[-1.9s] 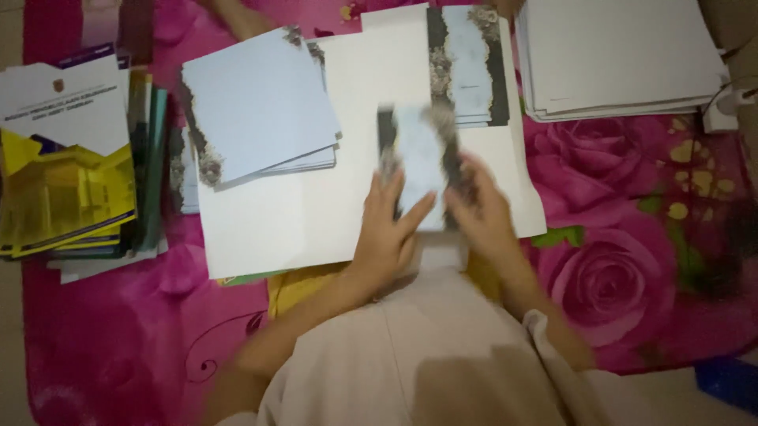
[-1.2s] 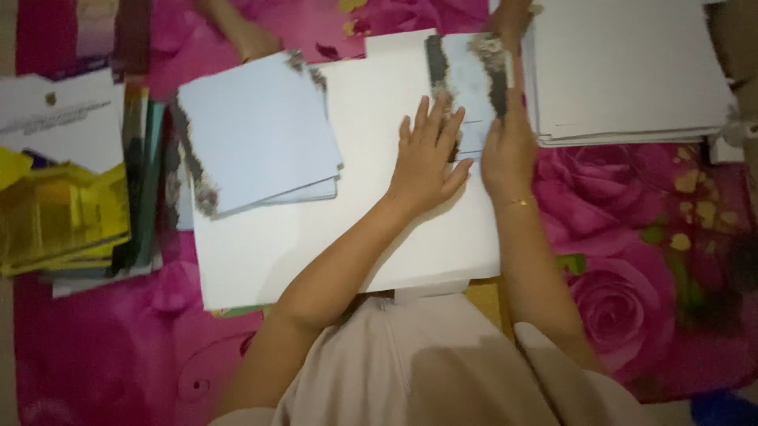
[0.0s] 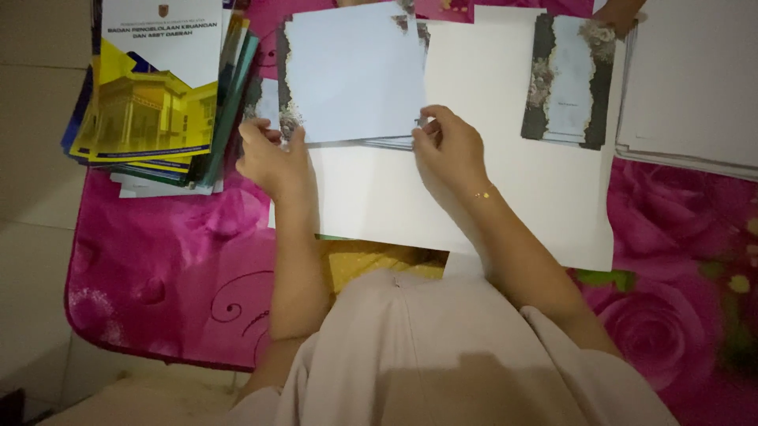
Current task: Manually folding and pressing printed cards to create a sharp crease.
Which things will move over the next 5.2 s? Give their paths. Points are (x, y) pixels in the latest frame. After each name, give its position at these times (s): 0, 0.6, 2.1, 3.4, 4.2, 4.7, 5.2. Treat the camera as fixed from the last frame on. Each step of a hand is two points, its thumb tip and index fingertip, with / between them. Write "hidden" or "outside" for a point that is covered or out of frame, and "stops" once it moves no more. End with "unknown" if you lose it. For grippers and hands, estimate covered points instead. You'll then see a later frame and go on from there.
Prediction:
pale blue card with dark floral border: (354, 73) (471, 132) (474, 187) stops
left hand: (303, 133)/(267, 124) (489, 203)/(490, 175) (457, 200)/(453, 161) stops
right hand: (415, 136)/(420, 117) (489, 210)/(492, 181) (476, 170)/(481, 140) (474, 160)/(488, 130) (470, 233)/(479, 201) (476, 194)/(485, 165) (477, 158)/(488, 129)

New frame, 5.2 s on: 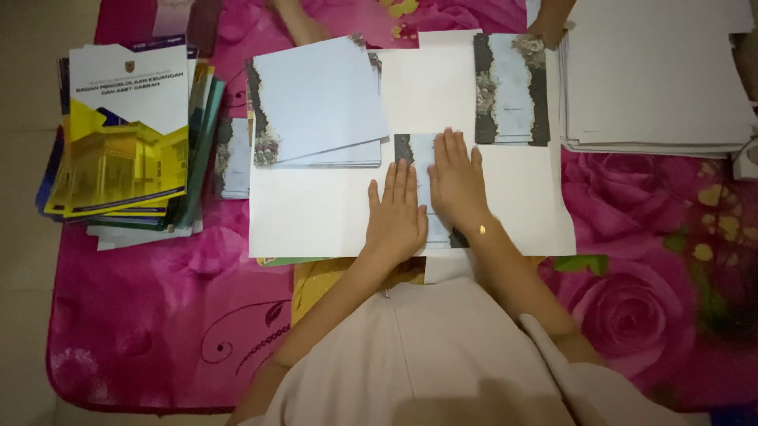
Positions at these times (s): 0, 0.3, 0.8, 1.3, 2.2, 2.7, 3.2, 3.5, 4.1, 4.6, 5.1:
left hand: (421, 204)/(412, 169) (421, 204)/(412, 169) (422, 206)/(412, 172) (423, 205)/(412, 171) (442, 179)/(426, 144) (435, 231)/(424, 192) (435, 238)/(425, 198) (439, 173)/(421, 137) (436, 174)/(417, 139) (432, 168)/(412, 132) (431, 189)/(413, 152)
right hand: (431, 164)/(438, 137) (435, 233)/(437, 202) (436, 228)/(439, 198) (434, 200)/(441, 172) (441, 222)/(444, 192) (453, 207)/(438, 187) (454, 209)/(444, 178) stops

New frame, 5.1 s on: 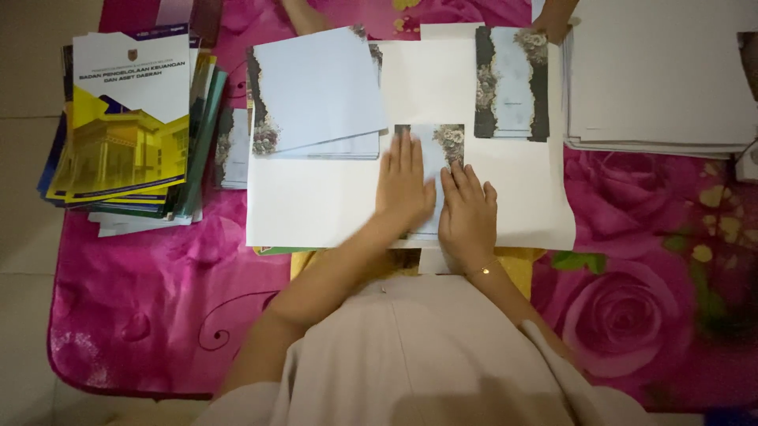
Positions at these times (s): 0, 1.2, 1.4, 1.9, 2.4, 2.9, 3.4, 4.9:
pale blue card with dark floral border: (429, 182) (430, 183) (431, 183) (429, 184) (428, 184) (429, 183) (429, 181) (526, 67)
left hand: (432, 179)/(415, 142) (436, 165)/(418, 127) (435, 184)/(419, 146) (437, 167)/(419, 129) (434, 161)/(414, 123) (437, 186)/(419, 146) (428, 216)/(417, 176) (495, 124)/(507, 108)
right hand: (449, 199)/(441, 170) (450, 199)/(443, 170) (450, 198)/(443, 170) (450, 199)/(442, 171) (448, 199)/(441, 172) (449, 200)/(442, 172) (450, 199)/(441, 171) (539, 107)/(560, 67)

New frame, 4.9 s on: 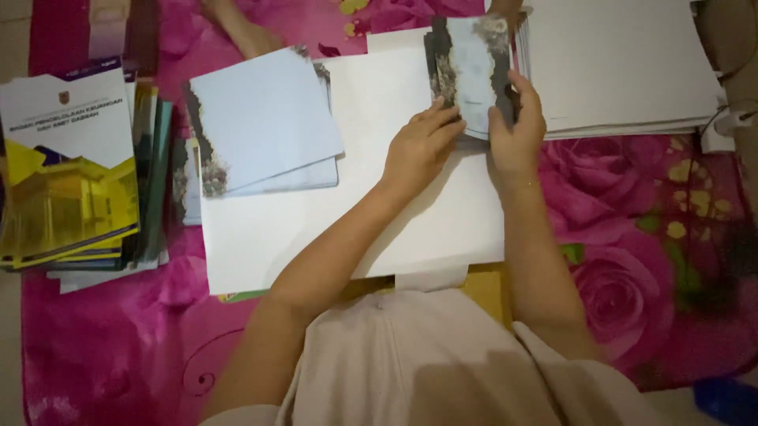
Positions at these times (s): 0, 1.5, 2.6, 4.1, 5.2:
pale blue card with dark floral border: (264, 121) (352, 156) (394, 199) stops
left hand: (452, 140)/(460, 124) (385, 227)/(376, 185) (384, 207)/(387, 169) stops
right hand: (495, 116)/(509, 75) (378, 165)/(391, 137) (407, 229)/(403, 197) (399, 171)/(400, 141) (407, 196)/(406, 165)

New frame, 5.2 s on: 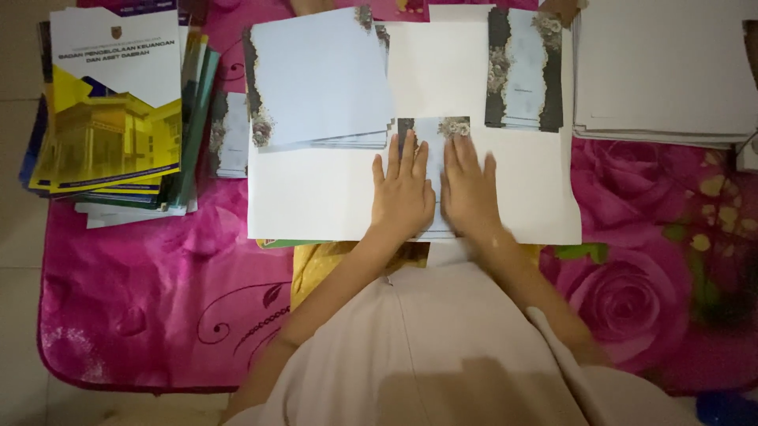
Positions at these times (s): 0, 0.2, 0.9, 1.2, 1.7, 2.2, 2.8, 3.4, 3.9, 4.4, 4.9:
left hand: (426, 183)/(423, 145) (426, 181)/(422, 143) (429, 180)/(414, 141) (431, 181)/(418, 146) (428, 179)/(416, 146) (432, 182)/(415, 148) (432, 182)/(410, 143) (434, 215)/(426, 174) (438, 216)/(427, 176) (438, 198)/(425, 159) (443, 168)/(426, 130)
right hand: (446, 174)/(447, 143) (446, 161)/(450, 129) (447, 203)/(448, 175) (448, 186)/(448, 156) (447, 215)/(446, 185) (444, 217)/(444, 187) (447, 194)/(449, 163) stops

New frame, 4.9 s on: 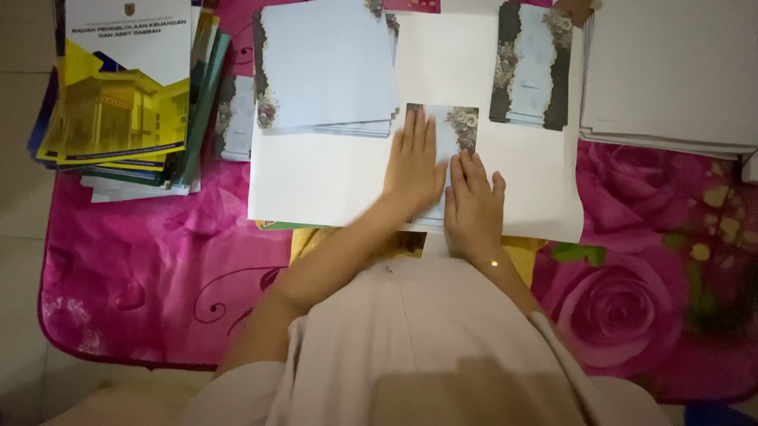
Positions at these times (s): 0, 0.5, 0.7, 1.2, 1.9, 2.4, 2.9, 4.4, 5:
pale blue card with dark floral border: (441, 166) (437, 167) (437, 166) (440, 166) (439, 166) (439, 166) (438, 166) (432, 176) (498, 127)
left hand: (445, 160)/(430, 121) (445, 141)/(429, 103) (435, 199)/(427, 161) (441, 166)/(428, 129) (440, 202)/(429, 164) (440, 185)/(429, 144) (441, 159)/(428, 121) (411, 238)/(421, 216) (480, 167)/(491, 168)
right hand: (448, 185)/(452, 157) (450, 186)/(451, 157) (447, 187)/(449, 157) (449, 187)/(453, 159) (449, 187)/(452, 158) (449, 187)/(451, 158) (449, 188)/(450, 157) (458, 202)/(461, 171) (536, 158)/(557, 113)

